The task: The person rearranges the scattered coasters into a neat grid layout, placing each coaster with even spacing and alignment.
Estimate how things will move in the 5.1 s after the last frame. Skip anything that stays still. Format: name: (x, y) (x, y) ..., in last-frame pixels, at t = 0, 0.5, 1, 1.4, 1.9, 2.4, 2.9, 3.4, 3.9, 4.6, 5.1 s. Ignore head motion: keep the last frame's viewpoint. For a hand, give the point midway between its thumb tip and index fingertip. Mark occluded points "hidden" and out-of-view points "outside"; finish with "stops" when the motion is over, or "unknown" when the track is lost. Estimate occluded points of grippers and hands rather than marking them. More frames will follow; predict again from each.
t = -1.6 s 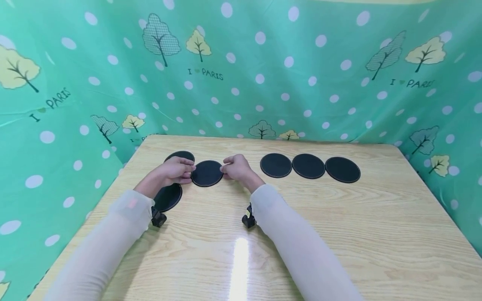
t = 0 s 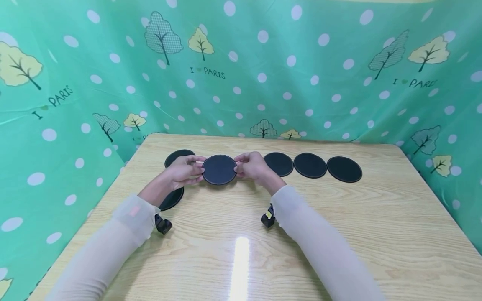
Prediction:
round black coaster: (219, 170) (228, 171) (239, 173) (249, 176) (260, 181) (269, 189) (275, 192) (278, 192) stops
left hand: (201, 166) (209, 168) (220, 170) (231, 171) (243, 177) (252, 184) (259, 188) (262, 189) stops
right hand: (231, 166) (240, 166) (252, 168) (263, 171) (275, 178) (284, 184) (289, 188) stops

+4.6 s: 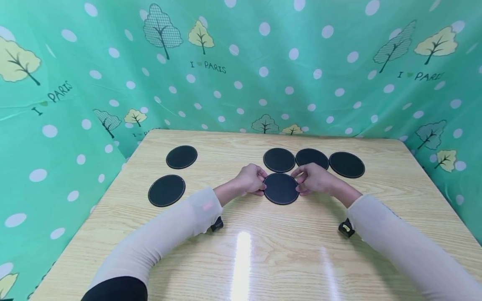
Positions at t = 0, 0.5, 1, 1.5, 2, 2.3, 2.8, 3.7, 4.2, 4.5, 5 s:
left hand: (265, 186) (264, 185) (254, 182) (235, 179) (212, 178) (194, 177) (162, 183) (139, 185) (145, 184) stops
right hand: (293, 185) (292, 185) (288, 177) (270, 173) (249, 176) (235, 178) (210, 179) (178, 177) (174, 177) (174, 179) (175, 183)

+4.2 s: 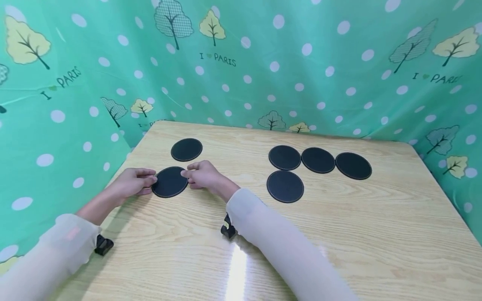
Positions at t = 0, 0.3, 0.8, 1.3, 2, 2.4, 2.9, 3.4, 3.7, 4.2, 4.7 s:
round black coaster: (170, 181) (169, 182) (170, 182) (175, 181) (188, 181) (198, 182) (213, 181) (227, 179) (235, 178) (248, 177) (262, 178)
left hand: (150, 176) (150, 177) (153, 176) (157, 176) (170, 176) (180, 177) (194, 177) (207, 175) (214, 174) (228, 173) (243, 173)
right hand: (179, 170) (180, 172) (180, 176) (185, 176) (199, 177) (210, 177) (225, 176) (239, 173) (246, 172) (260, 171) (274, 172)

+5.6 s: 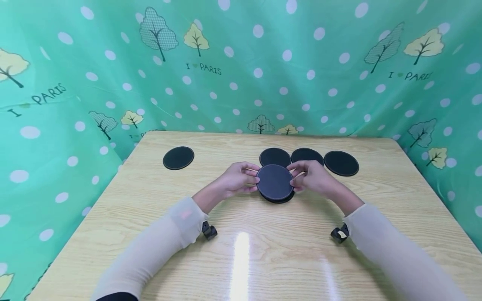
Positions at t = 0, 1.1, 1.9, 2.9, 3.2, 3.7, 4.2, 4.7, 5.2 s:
round black coaster: (275, 181) (302, 181) (315, 183) (316, 188) stops
left hand: (258, 177) (285, 176) (298, 178) (298, 183) (298, 184) (299, 183) (293, 176) (261, 171) (226, 166)
right hand: (288, 176) (315, 176) (327, 179) (328, 184) (328, 185) (327, 185) (321, 176) (293, 167) (261, 164)

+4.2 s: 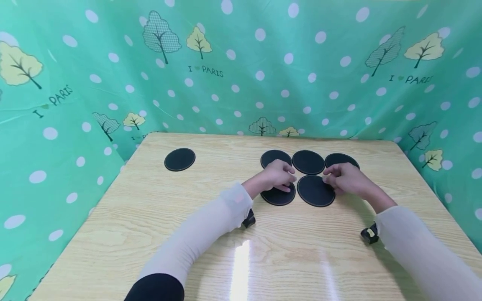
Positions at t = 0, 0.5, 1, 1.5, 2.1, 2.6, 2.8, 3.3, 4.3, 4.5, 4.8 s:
round black coaster: (180, 160) (180, 160) (180, 160) (180, 160) (180, 160) (179, 159) (179, 159) (184, 163) (192, 171) stops
left hand: (294, 178) (262, 172) (227, 168) (198, 164) (170, 154) (170, 154) (174, 154) (177, 160) (187, 167) (189, 168) (186, 165)
right hand: (322, 178) (295, 169) (262, 166) (243, 164) (231, 164) (229, 165) (227, 166) (217, 168) (209, 164) stops

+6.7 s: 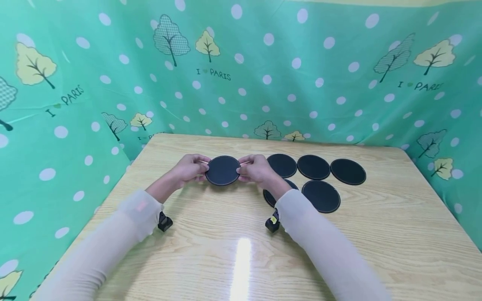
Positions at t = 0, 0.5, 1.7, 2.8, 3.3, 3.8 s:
round black coaster: (223, 170) (235, 172) (276, 176) (306, 180) (321, 182) (336, 185)
left hand: (206, 166) (217, 167) (258, 171) (288, 175) (304, 177) (318, 179)
right hand: (234, 167) (247, 167) (289, 170) (320, 175) (336, 178) (352, 181)

